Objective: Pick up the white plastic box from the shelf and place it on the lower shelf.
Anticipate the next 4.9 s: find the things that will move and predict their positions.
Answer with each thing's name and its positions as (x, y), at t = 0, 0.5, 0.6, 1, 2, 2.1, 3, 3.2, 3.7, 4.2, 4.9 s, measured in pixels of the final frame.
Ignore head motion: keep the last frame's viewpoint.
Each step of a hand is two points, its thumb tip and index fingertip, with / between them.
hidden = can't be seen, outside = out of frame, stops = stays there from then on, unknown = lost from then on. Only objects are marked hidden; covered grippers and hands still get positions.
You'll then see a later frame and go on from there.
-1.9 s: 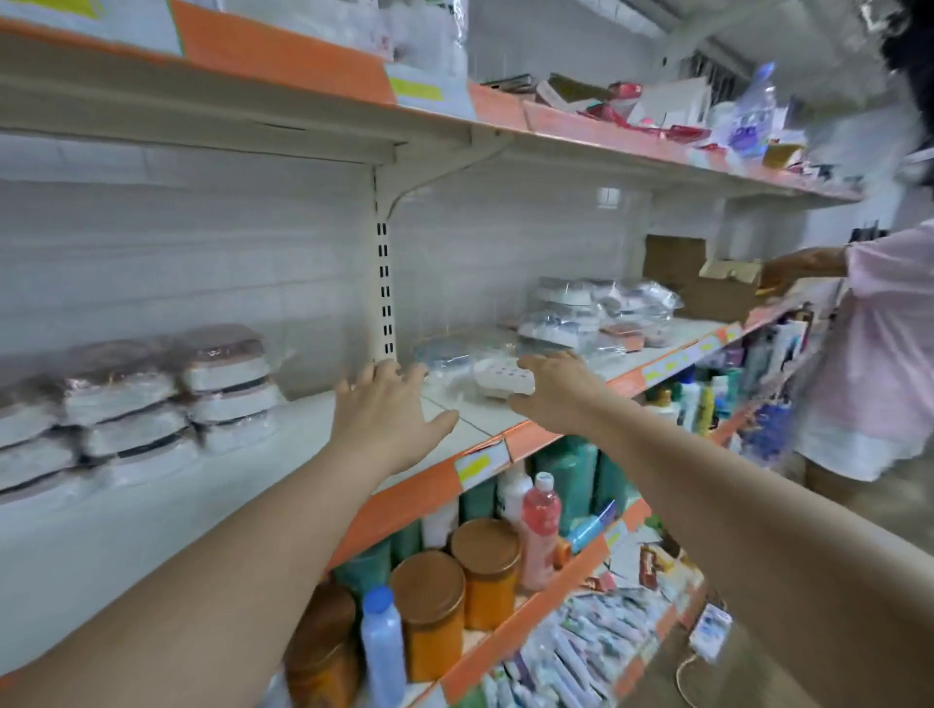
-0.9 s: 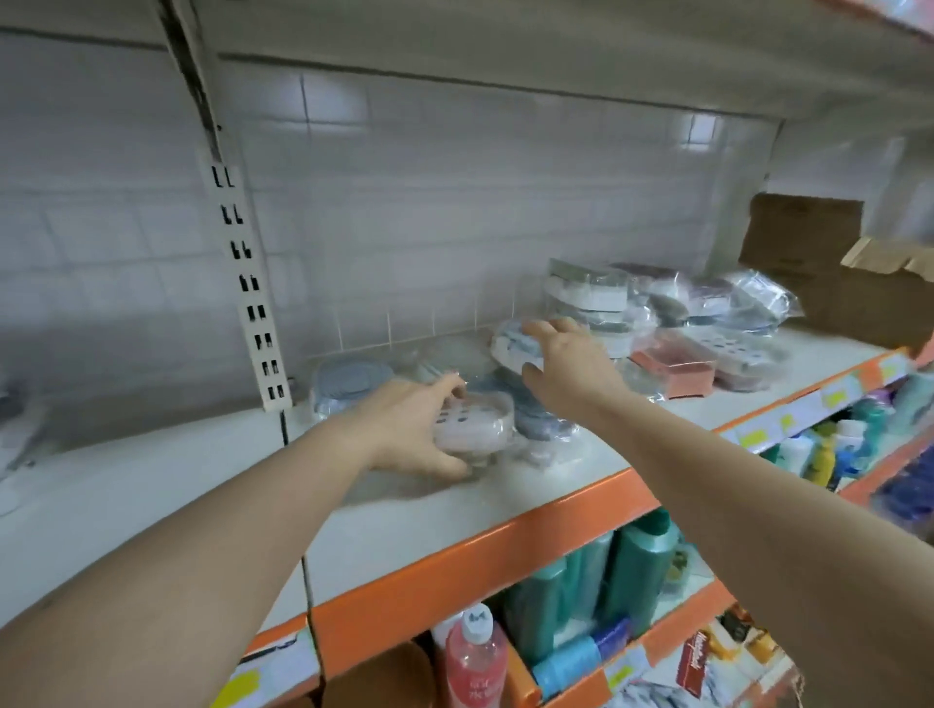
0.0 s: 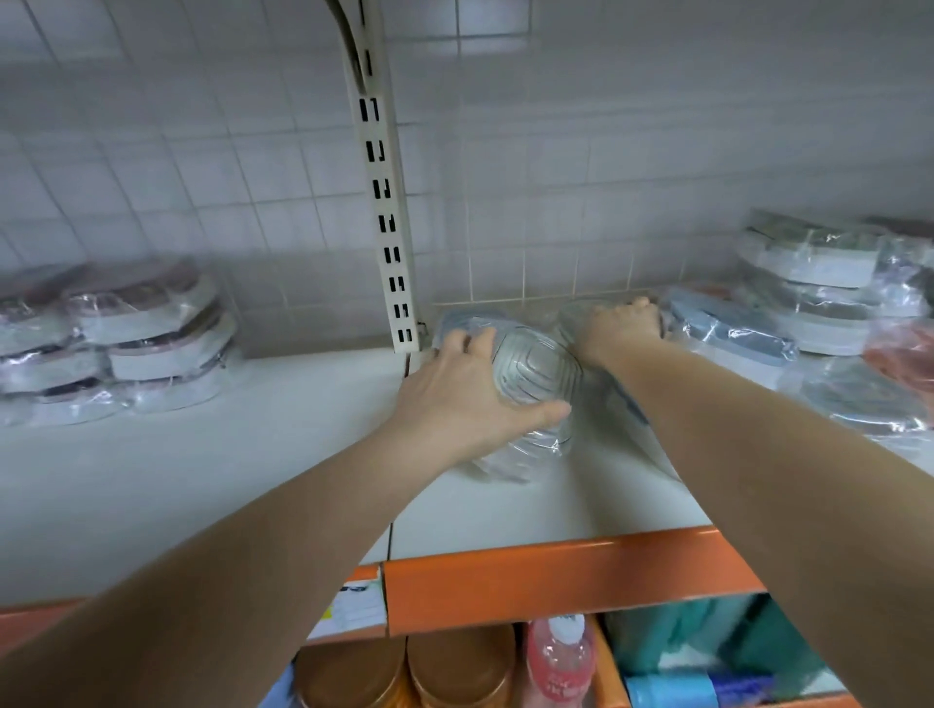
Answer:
gray-green lidded soap box in plastic wrap: (525, 387) (524, 385) (518, 369) (422, 291) hidden hidden hidden hidden outside outside outside
gray-green lidded soap box in plastic wrap: (587, 328) (590, 340) (566, 295) (558, 242) hidden hidden outside outside outside outside outside
left hand: (564, 398)/(499, 319) (562, 427)/(504, 328) (553, 404)/(495, 311) (464, 341)/(382, 232) unknown
right hand: (584, 332)/(597, 314) (579, 330)/(593, 311) (567, 308)/(595, 278) (530, 257)/(595, 210) unknown

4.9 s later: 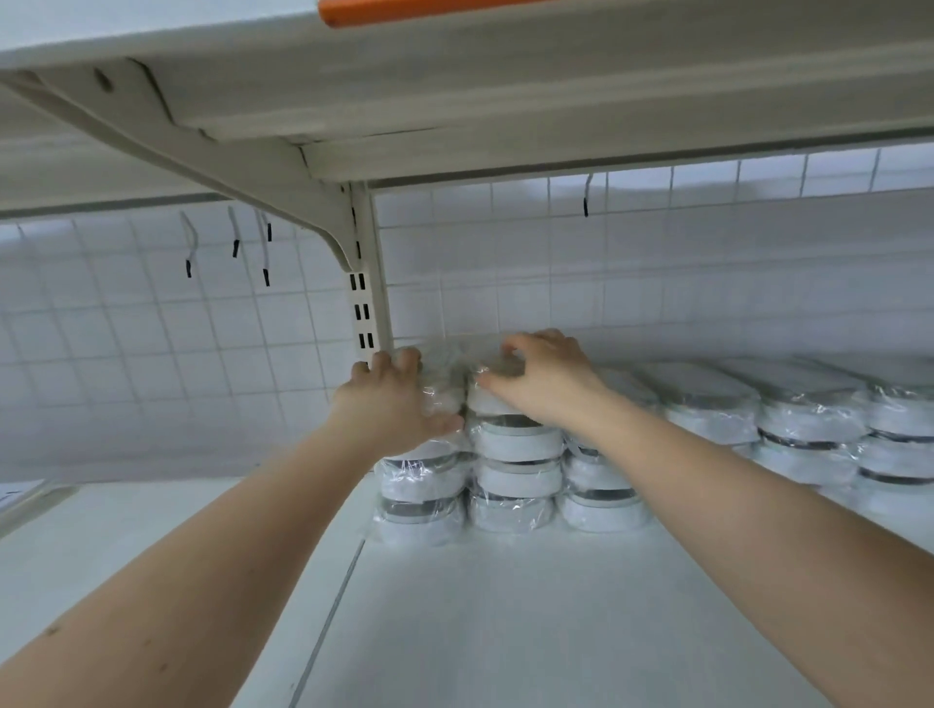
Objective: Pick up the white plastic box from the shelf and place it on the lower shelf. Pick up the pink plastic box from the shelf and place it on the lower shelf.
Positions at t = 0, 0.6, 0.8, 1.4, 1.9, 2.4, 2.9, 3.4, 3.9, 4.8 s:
left hand: (465, 419)/(411, 359) (467, 405)/(425, 353) (455, 355)/(433, 325) outside unknown
right hand: (475, 367)/(501, 351) (486, 352)/(502, 328) (505, 330)/(524, 307) outside unknown

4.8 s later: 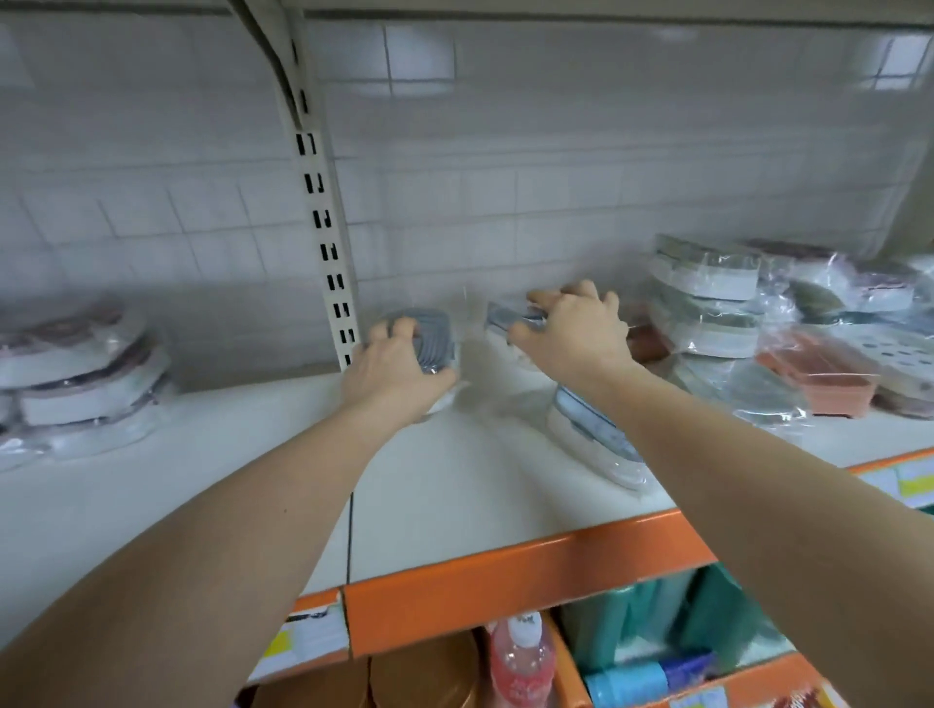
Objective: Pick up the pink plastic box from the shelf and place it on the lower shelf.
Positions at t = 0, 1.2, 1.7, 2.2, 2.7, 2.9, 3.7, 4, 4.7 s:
blue lidded soap box in plastic wrap: (425, 347) hidden outside outside outside outside hidden hidden hidden
blue lidded soap box in plastic wrap: (520, 324) outside outside outside stops

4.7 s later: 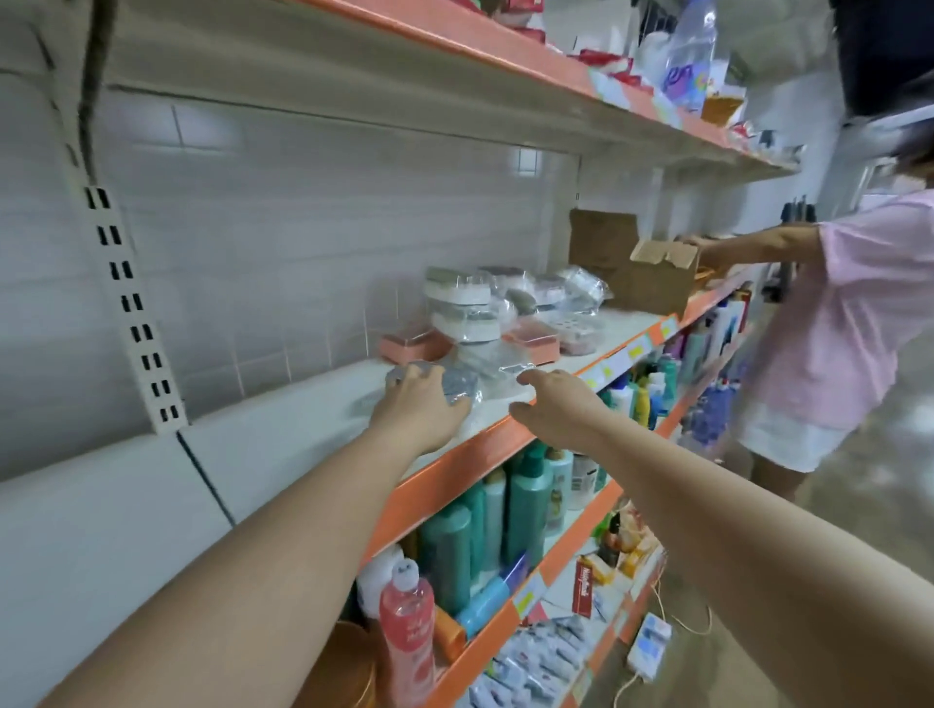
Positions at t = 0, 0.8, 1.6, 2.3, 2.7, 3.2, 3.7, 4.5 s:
blue lidded soap box in plastic wrap: (445, 385) (424, 380) (318, 405) hidden hidden hidden hidden hidden
gray-green lidded soap box in plastic wrap: (493, 361) (485, 361) (414, 376) hidden hidden hidden hidden hidden
left hand: (466, 390)/(439, 362) (468, 383)/(425, 367) (372, 413)/(322, 378) unknown
right hand: (512, 399)/(515, 367) (479, 372)/(490, 352) (408, 394)/(410, 357) unknown

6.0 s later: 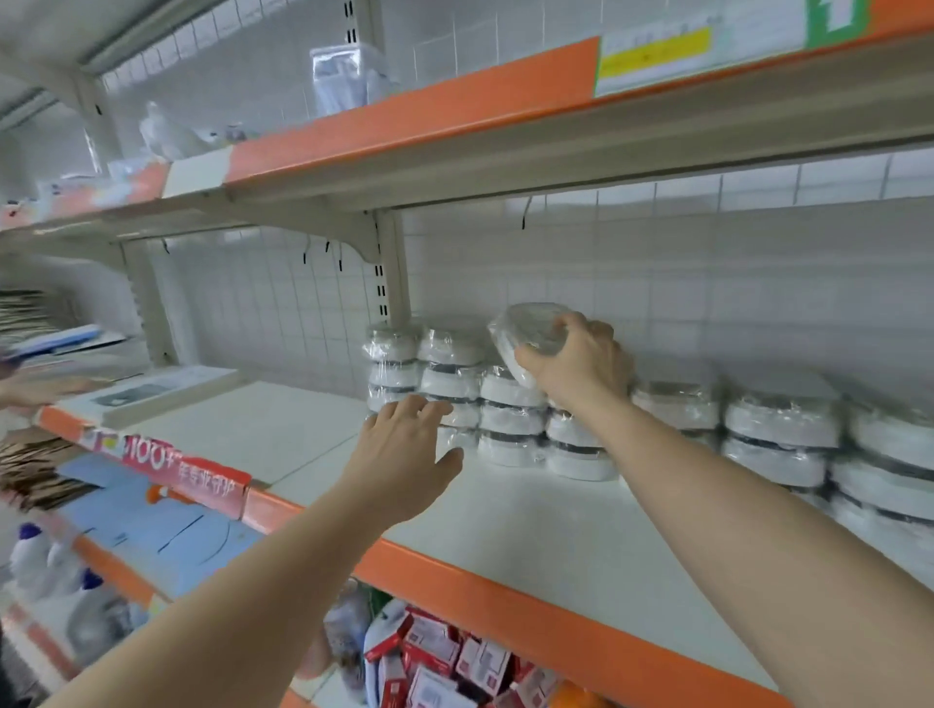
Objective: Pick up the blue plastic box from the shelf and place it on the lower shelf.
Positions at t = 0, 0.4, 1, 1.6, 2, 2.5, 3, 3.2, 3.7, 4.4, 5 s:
gray-green lidded soap box in plastic wrap: (531, 339) (506, 344) stops
left hand: (464, 434)/(454, 387) (432, 382)/(431, 350) (598, 438)/(606, 385) unknown
right hand: (518, 337)/(558, 318) (474, 329)/(516, 330) (664, 459)/(713, 440) unknown

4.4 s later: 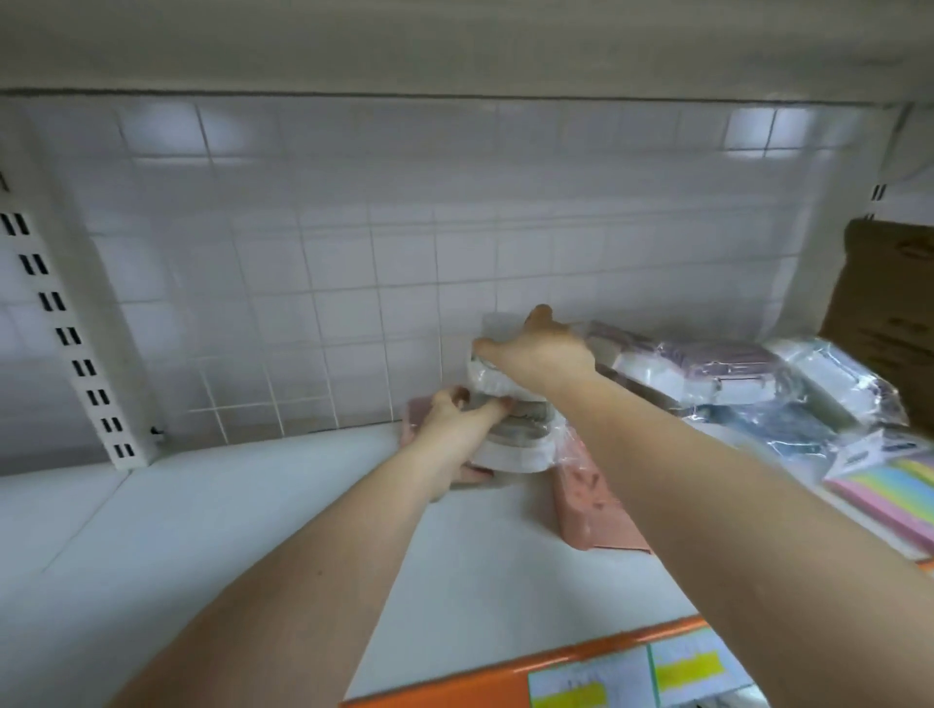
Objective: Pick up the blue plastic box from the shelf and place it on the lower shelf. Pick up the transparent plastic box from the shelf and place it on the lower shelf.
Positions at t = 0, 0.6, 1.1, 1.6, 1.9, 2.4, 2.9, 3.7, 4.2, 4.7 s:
gray-green lidded soap box in plastic wrap: (504, 365) (248, 400) hidden hidden hidden hidden hidden hidden hidden outside
gray-green lidded soap box in plastic wrap: (517, 435) (127, 482) hidden hidden hidden hidden hidden hidden outside outside
left hand: (518, 391)/(478, 392) (118, 458)/(63, 425) unknown
right hand: (482, 342)/(529, 331) (213, 414)/(301, 342) unknown

